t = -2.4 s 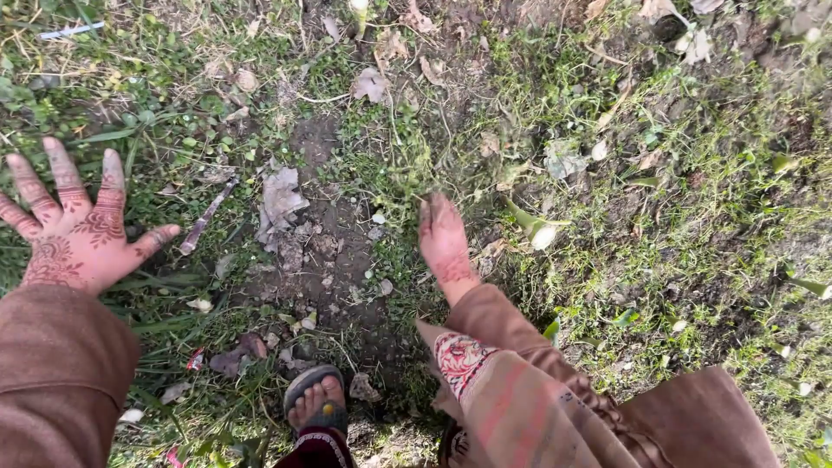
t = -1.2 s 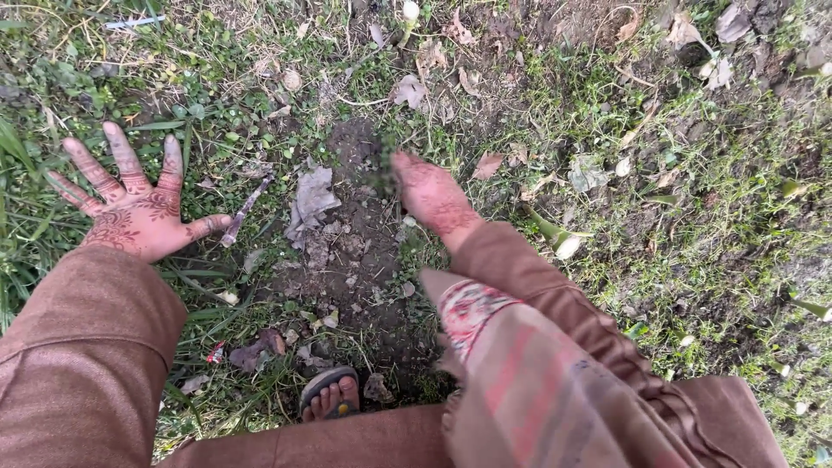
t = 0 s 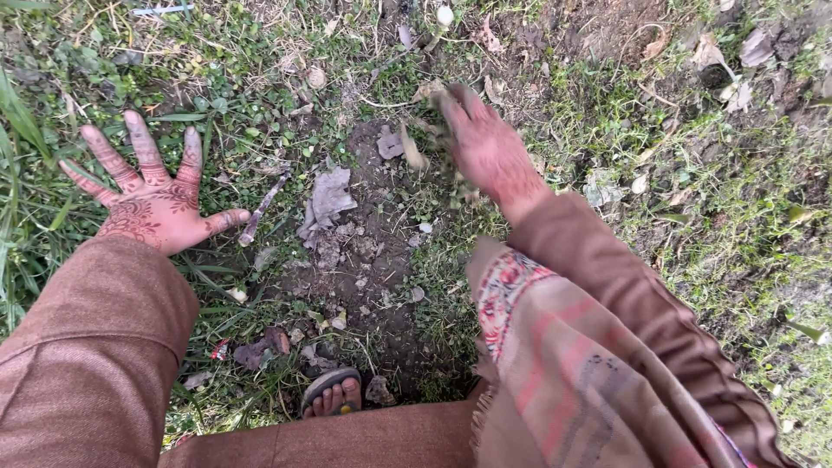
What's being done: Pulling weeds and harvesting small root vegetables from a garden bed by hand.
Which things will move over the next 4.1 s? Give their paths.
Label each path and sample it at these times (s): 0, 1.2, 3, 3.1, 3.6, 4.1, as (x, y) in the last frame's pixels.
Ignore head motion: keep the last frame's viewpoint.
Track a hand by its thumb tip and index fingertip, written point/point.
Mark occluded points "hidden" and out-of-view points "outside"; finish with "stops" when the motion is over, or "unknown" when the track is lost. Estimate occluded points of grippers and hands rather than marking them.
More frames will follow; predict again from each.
bunch of leafy weeds with trailing stems: hidden hidden hidden hidden (285, 291) (214, 166)
left hand: (250, 222)/(197, 122) (258, 217)/(206, 137) (169, 253)/(86, 166) (160, 259)/(46, 181) (154, 280)/(28, 219) (162, 282)/(31, 224)
right hand: (448, 128)/(434, 97) (329, 165)/(356, 204) (326, 199)/(285, 160) (327, 193)/(289, 158) (285, 285)/(275, 288) (168, 179)/(212, 148)

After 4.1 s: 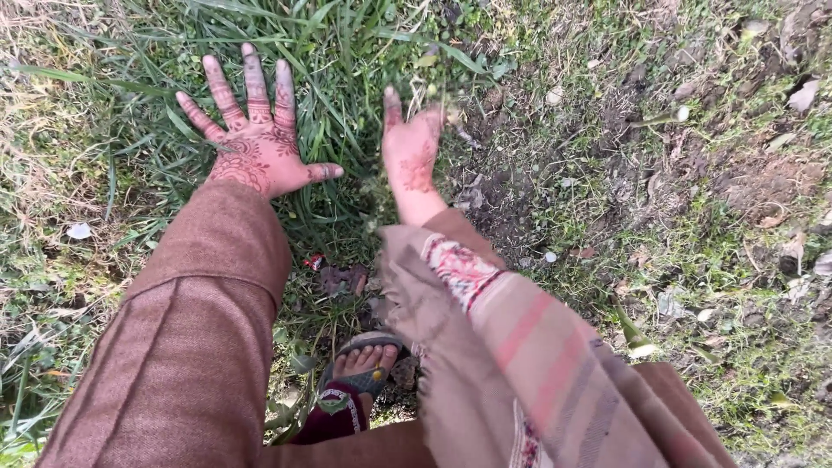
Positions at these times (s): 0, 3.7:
bunch of leafy weeds with trailing stems: (419, 104) (366, 95)
left hand: (343, 174)/(281, 60) (233, 149)/(197, 102)
right hand: (384, 92)/(421, 89) (341, 114)/(387, 97)

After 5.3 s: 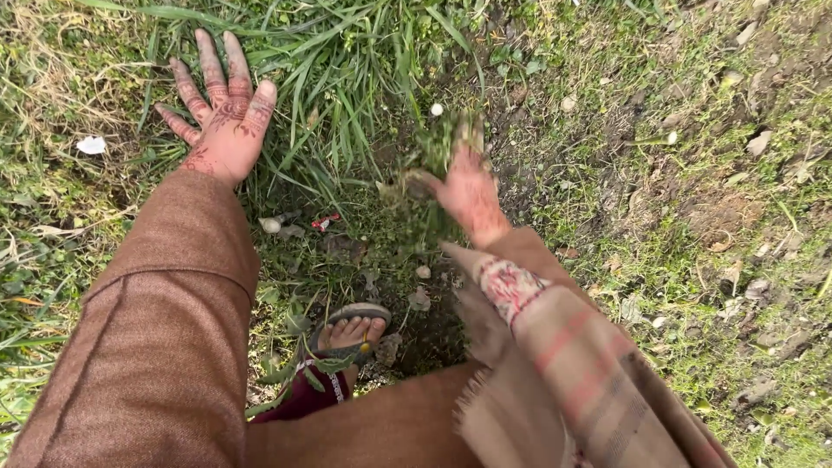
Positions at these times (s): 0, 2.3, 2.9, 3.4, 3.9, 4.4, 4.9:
bunch of leafy weeds with trailing stems: (429, 169) (407, 231) (460, 249) (484, 160) (493, 255) (495, 216) (460, 148)
left hand: (270, 90)/(234, 39) (281, 92)/(238, 46) (277, 93)/(235, 45) (268, 87)/(228, 34) (334, 111)/(275, 60) (607, 416)/(641, 369) (106, 399)/(122, 343)
right hand: (423, 175)/(463, 133) (393, 242)/(365, 216) (457, 270)/(457, 251) (442, 170)/(441, 149) (499, 260)/(494, 255) (507, 234)/(512, 206) (440, 161)/(452, 169)

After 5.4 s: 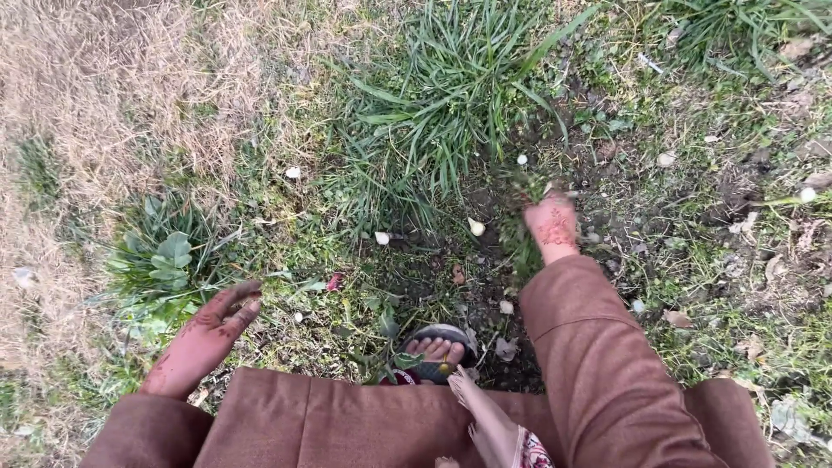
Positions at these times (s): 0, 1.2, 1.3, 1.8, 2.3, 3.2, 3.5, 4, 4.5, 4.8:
bunch of leafy weeds with trailing stems: (528, 221) (324, 268) (321, 267) (294, 268) (286, 261) (319, 266) (313, 261) (304, 248) (336, 240) (412, 206)
left hand: (262, 305)/(267, 284) (327, 257)/(287, 248) (334, 255)/(281, 234) (285, 253)/(238, 250) (268, 252)/(220, 263) (338, 283)/(305, 252) (332, 287)/(302, 259) (322, 273)/(289, 249) (351, 255)/(321, 230) (413, 218)/(389, 191)
right hand: (535, 214)/(546, 211) (338, 285)/(336, 270) (337, 292)/(335, 272) (328, 296)/(309, 265) (326, 222)/(316, 197) (343, 229)/(342, 181) (334, 237)/(327, 185) (368, 210)/(359, 196) (407, 203)/(399, 191) (498, 197)/(491, 186)

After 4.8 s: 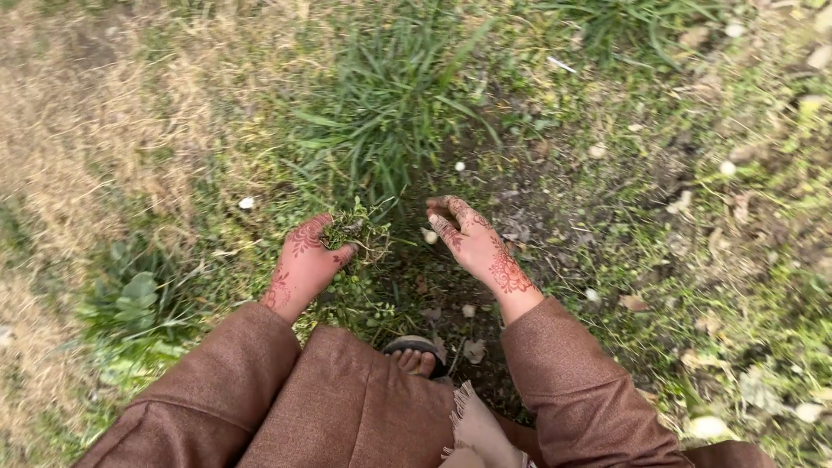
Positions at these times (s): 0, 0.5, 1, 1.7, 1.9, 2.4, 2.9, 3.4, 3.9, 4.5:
bunch of leafy weeds with trailing stems: (354, 234) (417, 117) (409, 104) (408, 104) (408, 106) (412, 105) (413, 109) stops
small bunch of green weeds: hidden hidden hidden hidden (542, 208) (585, 160) (566, 133) (547, 105) (547, 93) (532, 89)
left hand: (353, 246)/(330, 222) (412, 133)/(398, 104) (416, 125)/(395, 90) (416, 126)/(397, 98) (415, 128)/(395, 103) (417, 128)/(403, 90) (419, 130)/(406, 92) (420, 132)/(407, 93) (415, 131)/(406, 102) (419, 128)/(409, 100)
right hand: (430, 217)/(427, 206) (632, 250)/(671, 231) (621, 264)/(614, 262) (615, 218)/(607, 205) (565, 215)/(555, 212) (581, 161)/(580, 175) (513, 127)/(573, 75) (551, 118)/(560, 92) (535, 106)/(540, 87) (522, 100)/(529, 95)

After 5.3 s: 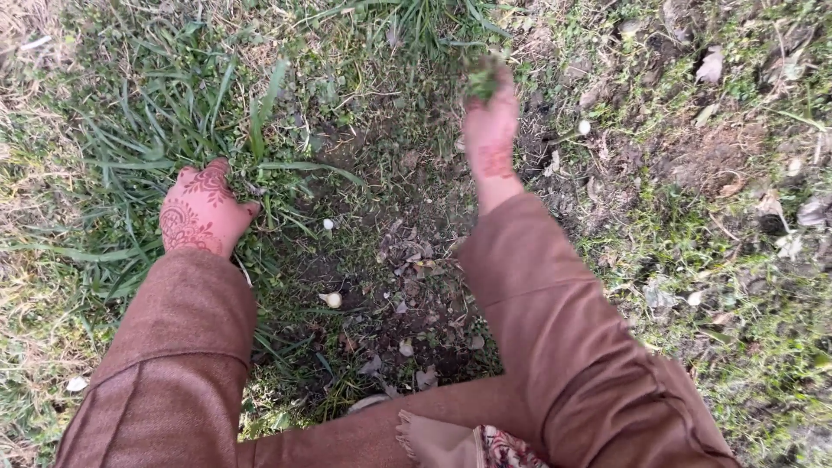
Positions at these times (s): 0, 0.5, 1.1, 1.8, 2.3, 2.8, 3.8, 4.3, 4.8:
bunch of leafy weeds with trailing stems: (242, 182) (240, 179) (237, 181) (237, 181) (233, 182) (236, 182) (234, 181) (225, 171) (430, 224)
small bunch of green weeds: (481, 82) (450, 44) (399, 126) (478, 107) (453, 135) (492, 90) (432, 129) (480, 235) (480, 233)
left hand: (260, 205)/(223, 168) (259, 201)/(222, 166) (251, 203)/(219, 172) (255, 204)/(217, 169) (254, 207)/(216, 169) (254, 205)/(217, 167) (252, 204)/(216, 170) (244, 194)/(197, 158) (446, 247)/(437, 201)
right hand: (485, 75)/(484, 52) (461, 56)/(477, 11) (374, 143)/(424, 104) (500, 105)/(480, 97) (464, 148)/(459, 144) (507, 89)/(510, 84) (450, 153)/(440, 105) (467, 245)/(456, 230) (485, 261)/(471, 216)

